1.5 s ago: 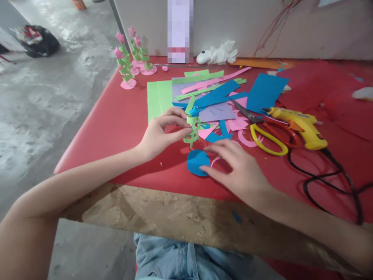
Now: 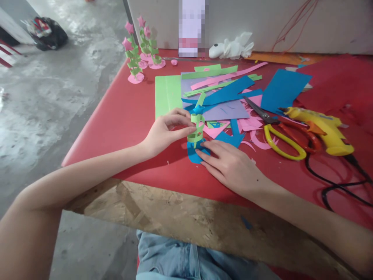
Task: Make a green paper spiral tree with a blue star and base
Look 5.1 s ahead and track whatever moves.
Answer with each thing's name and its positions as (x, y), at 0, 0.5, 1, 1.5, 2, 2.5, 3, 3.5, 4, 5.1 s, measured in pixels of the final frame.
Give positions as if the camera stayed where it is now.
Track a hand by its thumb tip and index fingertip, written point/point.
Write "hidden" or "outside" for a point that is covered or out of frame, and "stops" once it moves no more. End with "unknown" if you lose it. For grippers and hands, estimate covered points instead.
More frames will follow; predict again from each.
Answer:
green paper spiral tree with blue star: (196, 128) (206, 138) (205, 139) stops
left hand: (197, 130)/(193, 130) (204, 139)/(202, 141) (205, 145)/(200, 141) (203, 146)/(200, 143) (202, 146)/(204, 142) (204, 146)/(206, 141) (205, 147)/(202, 144) (207, 148)/(201, 145) (204, 147)/(204, 144) (202, 148)/(203, 145)
right hand: (205, 160)/(197, 153) (211, 161)/(203, 157) (211, 159)/(202, 155) (212, 158)/(208, 159) (211, 159)/(209, 159) (213, 159)/(209, 160) (202, 150)/(200, 153) (203, 150)/(202, 156) (228, 164)/(220, 163) (248, 206)/(235, 202)

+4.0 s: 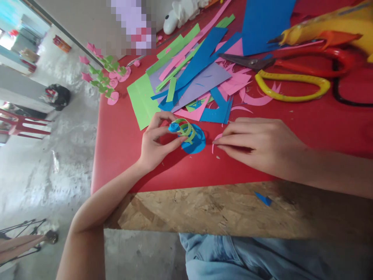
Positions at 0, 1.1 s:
right hand: (219, 144)/(213, 145) (247, 185)/(240, 181)

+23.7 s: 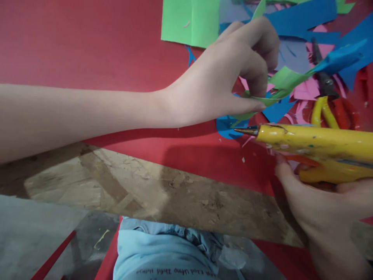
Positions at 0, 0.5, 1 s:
left hand: (248, 104)/(241, 104) (251, 103)/(244, 102) (262, 108)/(246, 110)

